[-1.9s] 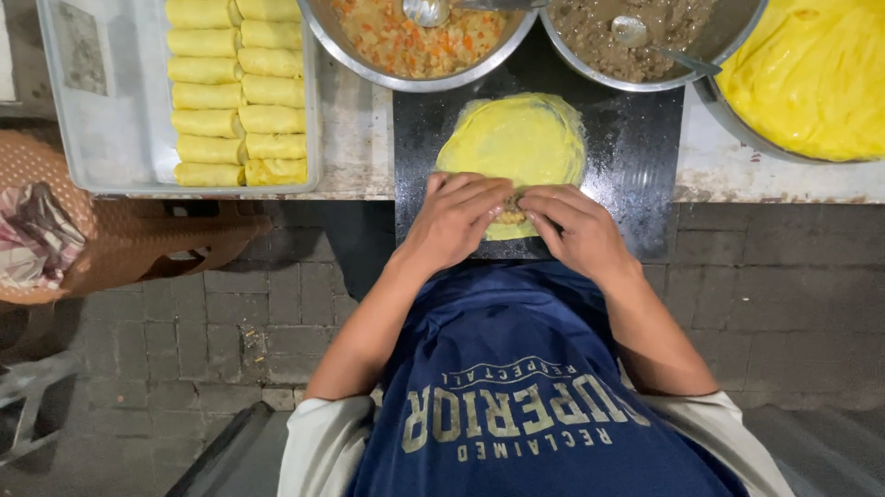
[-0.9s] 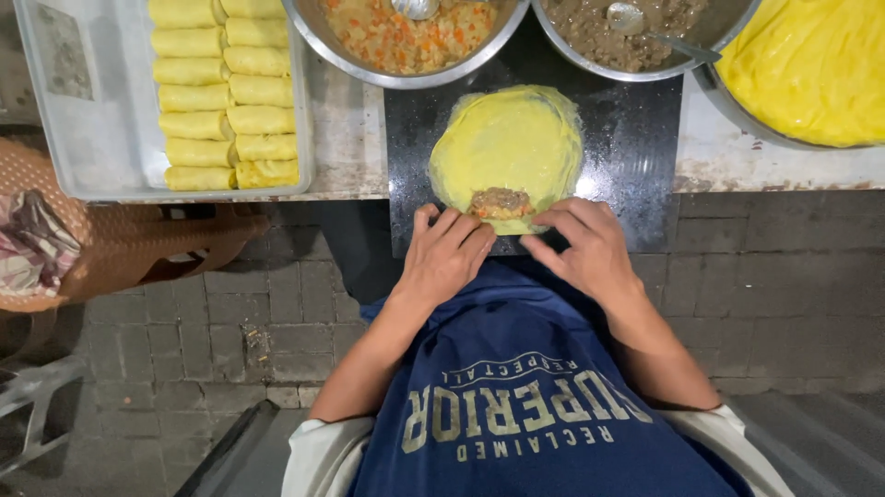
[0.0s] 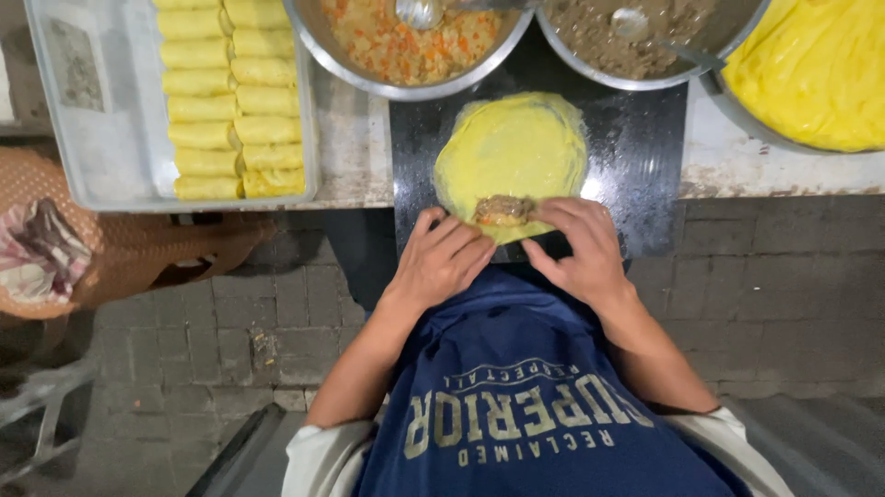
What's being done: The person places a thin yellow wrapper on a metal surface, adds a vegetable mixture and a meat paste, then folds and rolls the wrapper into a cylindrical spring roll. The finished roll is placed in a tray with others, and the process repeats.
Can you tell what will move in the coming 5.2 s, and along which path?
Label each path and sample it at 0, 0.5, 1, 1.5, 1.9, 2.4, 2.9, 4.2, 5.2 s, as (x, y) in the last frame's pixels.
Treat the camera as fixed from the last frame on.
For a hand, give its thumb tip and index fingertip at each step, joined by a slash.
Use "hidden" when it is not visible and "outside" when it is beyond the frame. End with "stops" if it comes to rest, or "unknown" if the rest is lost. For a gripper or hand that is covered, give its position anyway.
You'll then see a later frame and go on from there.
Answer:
metal meat paste spoon: (665, 43) (631, 13) (625, 23) (628, 24) (634, 26) (634, 25) (633, 23) (647, 28) (647, 28)
left hand: (498, 244)/(490, 243) (494, 240)/(482, 237) (492, 234)/(480, 225) (489, 232)/(478, 224) (488, 231)/(475, 226) (487, 231)/(474, 225) (488, 232)/(477, 228) (483, 227)/(489, 220) (501, 243)/(496, 237)
right hand: (525, 235)/(539, 212) (647, 18)/(645, 9) outside outside outside outside outside (500, 221)/(499, 211) (519, 240)/(521, 230)

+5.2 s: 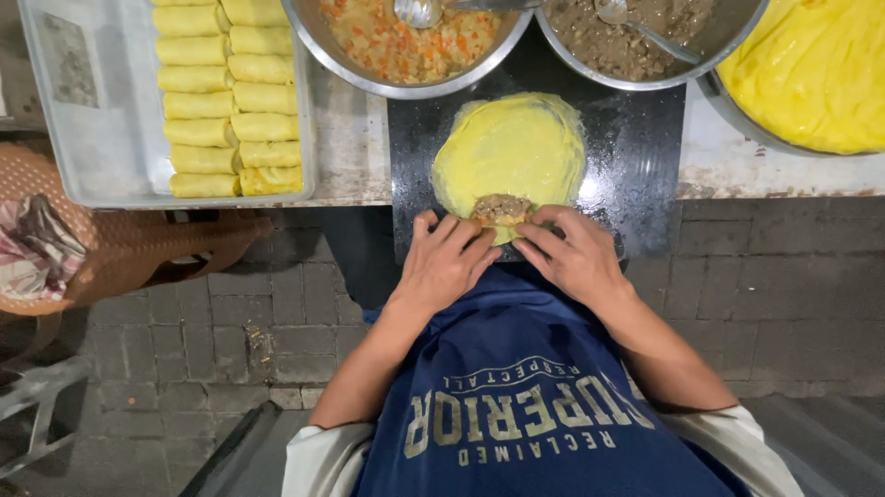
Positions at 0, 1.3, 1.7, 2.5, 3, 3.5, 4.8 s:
left hand: (499, 244)/(494, 238) (497, 199)/(500, 195) (489, 178)/(489, 171) (495, 206)/(489, 170) (499, 203)/(495, 172) (501, 200)/(504, 176) (496, 210)/(509, 196)
right hand: (517, 241)/(520, 231) (514, 208)/(520, 192) (518, 180)/(518, 180) (515, 202)/(514, 180) (509, 196)/(511, 175) (514, 205)/(515, 183) (516, 208)/(519, 196)

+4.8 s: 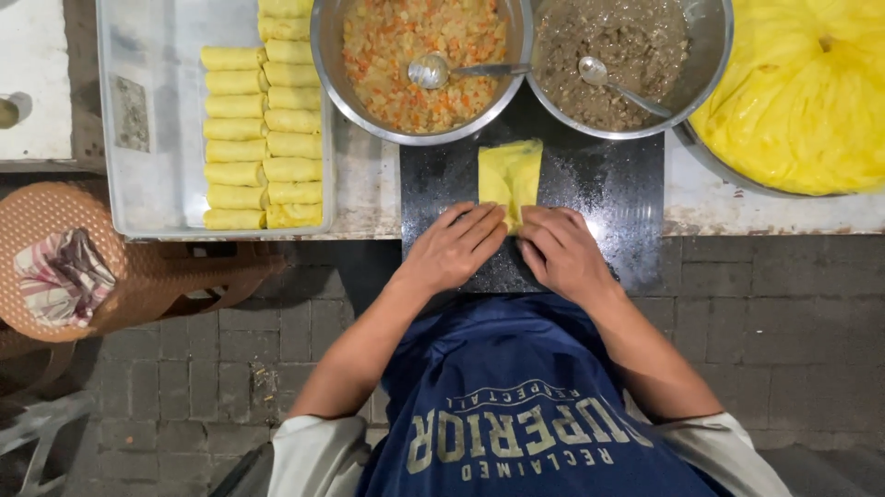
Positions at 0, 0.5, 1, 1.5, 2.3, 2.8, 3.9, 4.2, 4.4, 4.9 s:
yellow spring roll wrapper with filling: (509, 186) (508, 185) (511, 180) (511, 180) (509, 176) (512, 171) (508, 161) (516, 157) (514, 160) (506, 209)
left hand: (496, 239)/(507, 227) (498, 235)/(511, 220) (502, 222)/(510, 191) (500, 222)/(490, 181) (496, 199)/(493, 175) (500, 187)/(500, 168) (491, 174)/(493, 147) (496, 174)/(505, 148) (494, 176)/(502, 153) (489, 223)/(489, 201)
right hand: (515, 240)/(517, 228) (507, 236)/(509, 212) (505, 221)/(513, 191) (522, 231)/(543, 194) (528, 176)/(533, 175) (524, 203)/(527, 183) (518, 189)/(520, 170) (525, 176)/(525, 156) (524, 174)/(521, 157) (518, 218)/(516, 202)

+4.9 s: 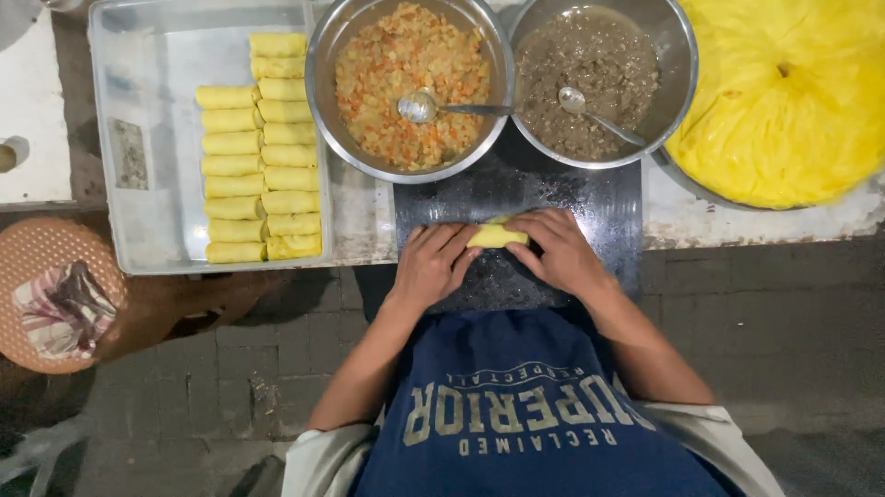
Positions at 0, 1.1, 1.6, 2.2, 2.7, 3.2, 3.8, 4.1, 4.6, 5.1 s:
yellow spring roll wrapper with filling: (496, 235) (493, 215) (505, 209) (468, 263) (320, 134) (243, 42) (249, 60) (257, 59) (239, 65) (235, 78)
left hand: (480, 249)/(480, 229) (488, 232)/(484, 199) (485, 226)/(488, 197) (433, 294)/(435, 264) (364, 263)/(364, 257) (343, 237)/(343, 236) (335, 232)/(334, 226) (333, 234)/(332, 228) (349, 231)/(345, 224) (360, 225)/(354, 223)
right hand: (508, 243)/(506, 228) (504, 220)/(502, 204) (499, 226)/(496, 200) (444, 299)/(446, 292) (256, 204)/(258, 182) (215, 91)/(216, 57) (215, 96)/(212, 66) (242, 86)/(225, 66) (198, 76)/(193, 72) (163, 88)/(176, 97)

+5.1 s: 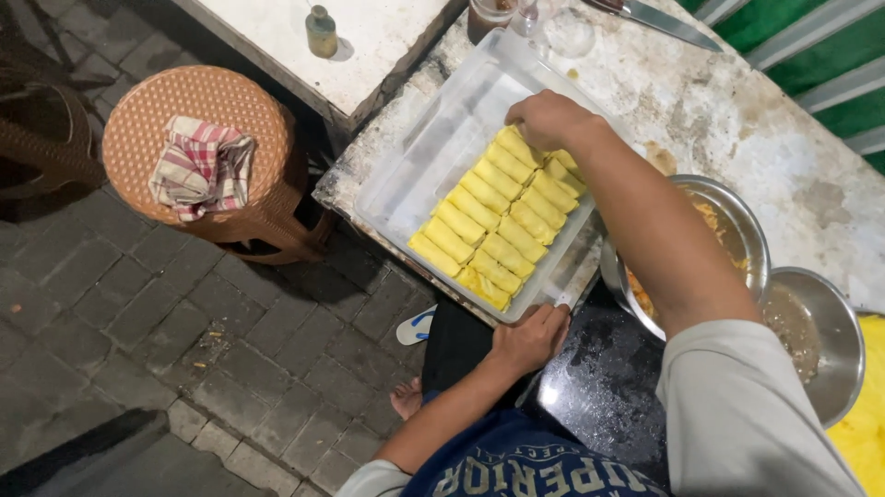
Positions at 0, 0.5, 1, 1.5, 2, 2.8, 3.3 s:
left hand: (569, 318)/(563, 312) (553, 323)/(556, 313) (582, 336)/(575, 321) (638, 417)/(642, 396) (635, 426)/(639, 402) (639, 428)/(641, 402) (641, 430)/(644, 405)
right hand: (525, 120)/(507, 124) (569, 215)/(552, 173) (822, 472)/(809, 443) outside outside outside outside

